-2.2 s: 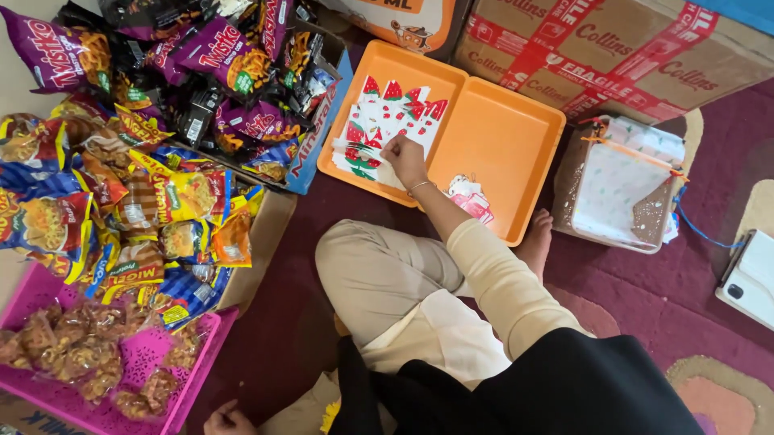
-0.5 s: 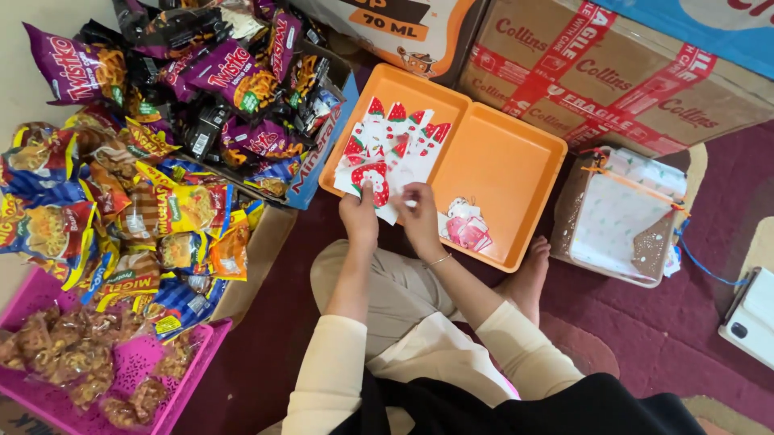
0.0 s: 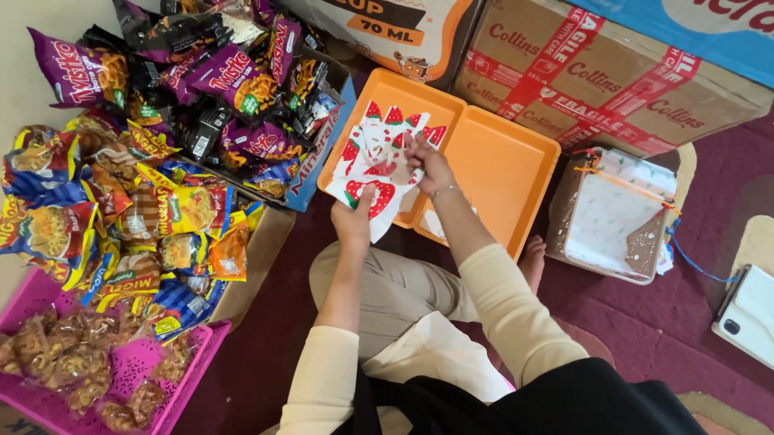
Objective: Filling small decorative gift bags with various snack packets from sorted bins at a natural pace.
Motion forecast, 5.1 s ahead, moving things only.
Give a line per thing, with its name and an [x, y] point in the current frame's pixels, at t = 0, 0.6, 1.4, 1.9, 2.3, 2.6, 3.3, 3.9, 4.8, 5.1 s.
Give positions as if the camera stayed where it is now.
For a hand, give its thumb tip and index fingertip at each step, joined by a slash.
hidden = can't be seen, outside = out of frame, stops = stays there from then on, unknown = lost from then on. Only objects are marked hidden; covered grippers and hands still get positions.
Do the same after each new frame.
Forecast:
white strawberry-print gift bag: [377, 187] [370, 206] [311, 298] [282, 361] [257, 391] [259, 397] [279, 385] [258, 396] [235, 391] [252, 397]
left hand: [379, 186]/[370, 191] [370, 191]/[367, 190] [311, 294]/[291, 294] [277, 382]/[264, 375] [281, 400]/[259, 393] [263, 409]/[264, 416] [272, 403]/[263, 420] [256, 402]/[225, 409] [240, 413]/[224, 424] [252, 416]/[255, 418]
right hand: [413, 148]/[415, 136] [397, 173]/[358, 184] [323, 290]/[325, 282] [288, 352]/[305, 356] [279, 411]/[278, 407] [275, 424]/[276, 417] [290, 364]/[288, 366] [255, 363]/[259, 378] [257, 369]/[257, 372] [246, 375]/[241, 371]

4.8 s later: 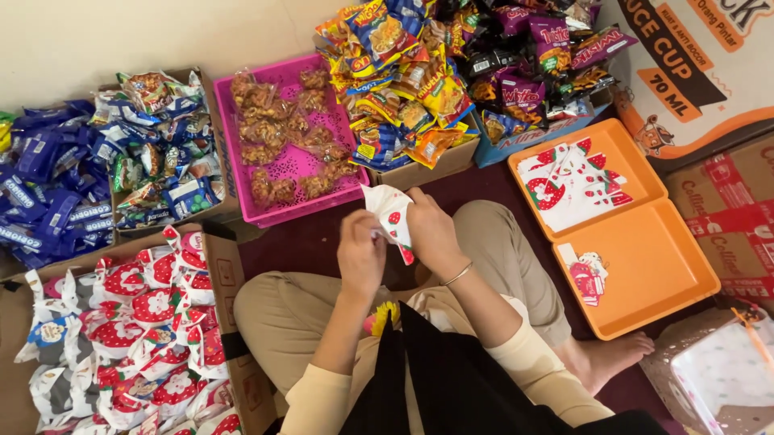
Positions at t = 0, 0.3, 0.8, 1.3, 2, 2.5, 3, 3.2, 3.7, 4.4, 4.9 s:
white strawberry-print gift bag: [392, 217] [400, 230] [393, 242] [388, 220] [377, 220] [367, 212] [362, 212] [357, 223] [356, 214] [371, 217] [297, 199]
left hand: [377, 235]/[376, 228] [387, 242]/[390, 244] [382, 238]/[375, 221] [369, 230]/[318, 205] [376, 220]/[350, 206] [385, 243]/[378, 210] [365, 231]/[357, 199] [386, 239]/[354, 209] [370, 236]/[364, 202] [378, 247]/[380, 221] [309, 224]/[296, 190]
right hand: [413, 218]/[411, 220] [407, 214]/[413, 207] [417, 231]/[418, 233] [420, 231]/[412, 217] [410, 227]/[401, 215] [384, 235]/[380, 233] [409, 207]/[398, 204] [368, 227]/[362, 218] [376, 234]/[374, 222] [374, 231]/[376, 233] [310, 222]/[318, 219]

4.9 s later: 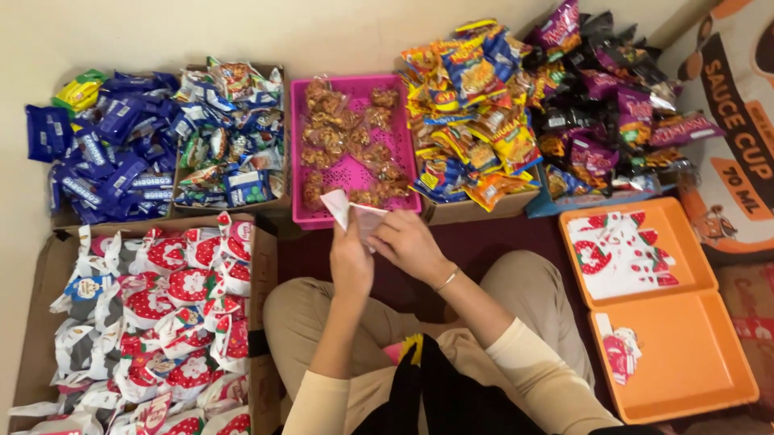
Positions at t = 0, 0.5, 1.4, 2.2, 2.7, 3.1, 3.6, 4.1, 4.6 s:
white strawberry-print gift bag: [358, 215] [329, 185] [339, 189] [358, 209] [324, 220] [274, 218] [208, 218] [220, 216] [266, 216]
brown snack in clear wrapper: [379, 161] [371, 150] [357, 134] hidden hidden hidden hidden hidden hidden
small blue-and-white Pilus snack packet: [248, 186] [248, 186] [248, 186] [248, 186] [248, 186] [248, 186] [250, 181] [256, 146] [291, 202]
left hand: [361, 240]/[357, 205] [324, 204]/[309, 168] [331, 208]/[322, 171] [380, 244]/[375, 202] [353, 251]/[344, 209] [277, 239]/[248, 208] [213, 242]/[173, 216] [222, 240]/[188, 208] [282, 240]/[258, 201]
right hand: [368, 241]/[376, 239] [379, 174]/[380, 161] [376, 144]/[370, 118] [383, 222]/[383, 223] [368, 248]/[364, 242] [264, 185]/[261, 183] [264, 196]/[248, 183] [262, 143]/[264, 138] [305, 217]/[295, 192]

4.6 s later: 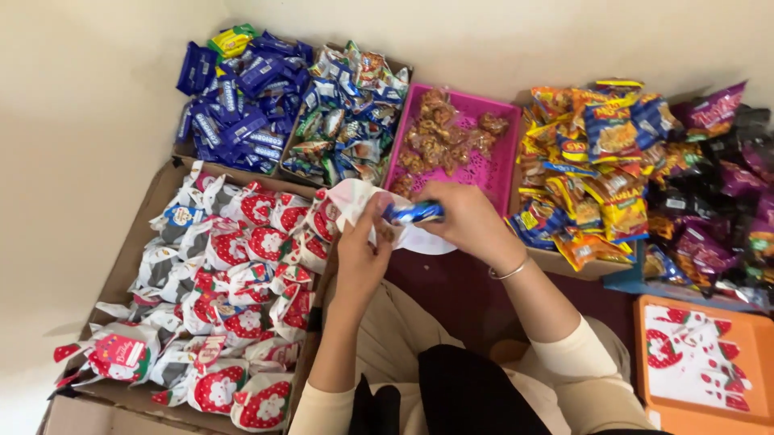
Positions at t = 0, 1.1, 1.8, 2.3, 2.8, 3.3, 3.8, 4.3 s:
white strawberry-print gift bag: [377, 215] [422, 244] [284, 193] [242, 191] [246, 194] [300, 192] [375, 225] [437, 263]
small blue-and-white Pilus snack packet: [414, 213] [443, 261] [291, 191] [249, 185] [253, 189] [294, 190] [405, 213] [443, 254]
dark blue Goriorio cookie packet: [246, 126] [246, 126] [246, 126] [246, 126] [242, 124] [335, 127] [422, 226] [451, 276]
left hand: [382, 241]/[378, 199] [438, 279]/[442, 238] [306, 211]/[283, 173] [258, 210]/[225, 174] [260, 216]/[231, 181] [302, 214]/[279, 175] [400, 253]/[394, 213] [429, 284]/[431, 243]
right hand: [416, 229]/[416, 202] [461, 264]/[444, 238] [315, 162]/[305, 158] [273, 156]/[255, 146] [252, 131]/[247, 119] [333, 133]/[363, 81] [419, 232]/[427, 211] [479, 277]/[498, 266]

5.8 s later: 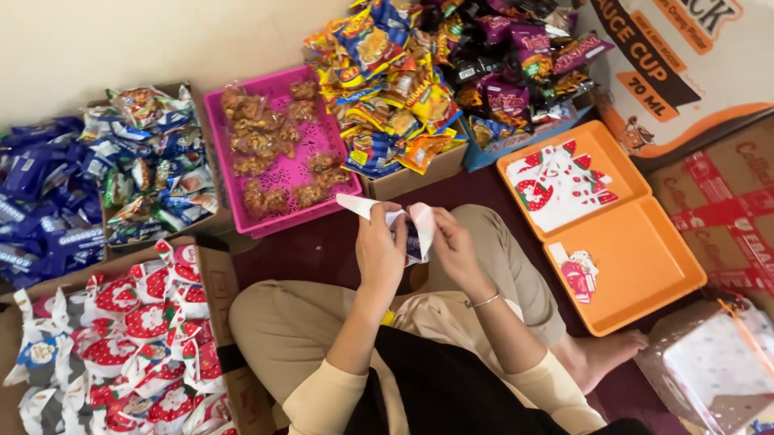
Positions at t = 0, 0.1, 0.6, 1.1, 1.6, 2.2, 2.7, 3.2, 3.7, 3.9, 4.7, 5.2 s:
white strawberry-print gift bag: [405, 230] [411, 239] [407, 253] [418, 235] [444, 226] [488, 252] [519, 240] [517, 253] [516, 243] [507, 244] stops
dark blue Goriorio cookie packet: [411, 242] [410, 244] [404, 248] [417, 235] [452, 241] [492, 248] [515, 243] hidden hidden hidden hidden hidden
pink-red birthday gift tag: hidden hidden hidden hidden hidden hidden [579, 272] [579, 272] [579, 272] [583, 272] [602, 233] [574, 217]
left hand: [401, 218]/[396, 209] [405, 220]/[401, 211] [384, 220]/[389, 209] [409, 226]/[393, 208] [462, 222]/[451, 218] [468, 269]/[469, 228] [515, 215]/[520, 214] [542, 241]/[520, 256] [533, 232]/[521, 237] [515, 229]/[505, 234] [515, 224]/[504, 222] [520, 234]/[511, 221]
right hand: [428, 223]/[412, 214] [433, 217]/[415, 212] [438, 240]/[435, 242] [453, 220]/[447, 225] [451, 248]/[454, 199] [530, 206]/[497, 211] [554, 208]/[524, 204] [589, 253]/[592, 252] [566, 281]/[577, 279] [574, 283]/[583, 275] [573, 224]/[564, 216] [546, 208]/[534, 201]

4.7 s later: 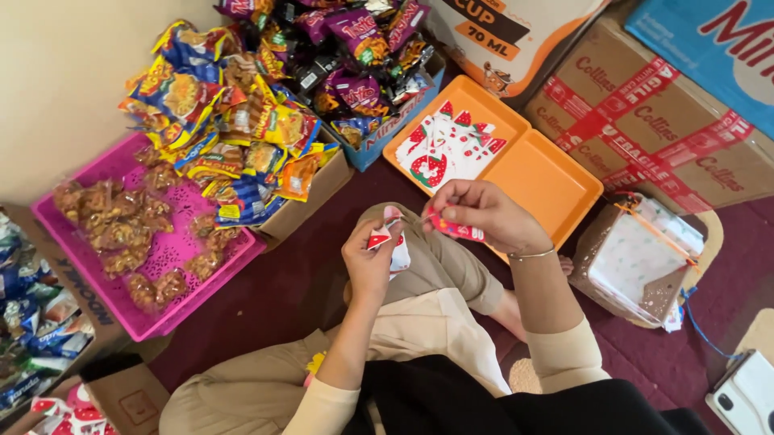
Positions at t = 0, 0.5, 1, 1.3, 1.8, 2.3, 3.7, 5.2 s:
white strawberry-print gift bag: [392, 245] [387, 253] [396, 261] [389, 261] [374, 244] [362, 246] [320, 255] [333, 271]
pink-red birthday gift tag: [455, 227] [419, 226] [421, 231] [394, 229] [368, 216] [363, 271] [322, 290] [336, 304]
left hand: [402, 225]/[391, 227] [404, 237]/[393, 227] [386, 230]/[389, 230] [393, 231]/[393, 228] [381, 243]/[372, 238] [367, 229]/[365, 241] [304, 235]/[312, 247] [326, 321]/[308, 242]
right hand: [439, 216]/[431, 209] [405, 214]/[396, 208] [409, 219]/[400, 214] [398, 234]/[397, 222] [382, 222]/[385, 215] [370, 215]/[355, 195] [340, 265]/[351, 254] [337, 240]/[329, 244]

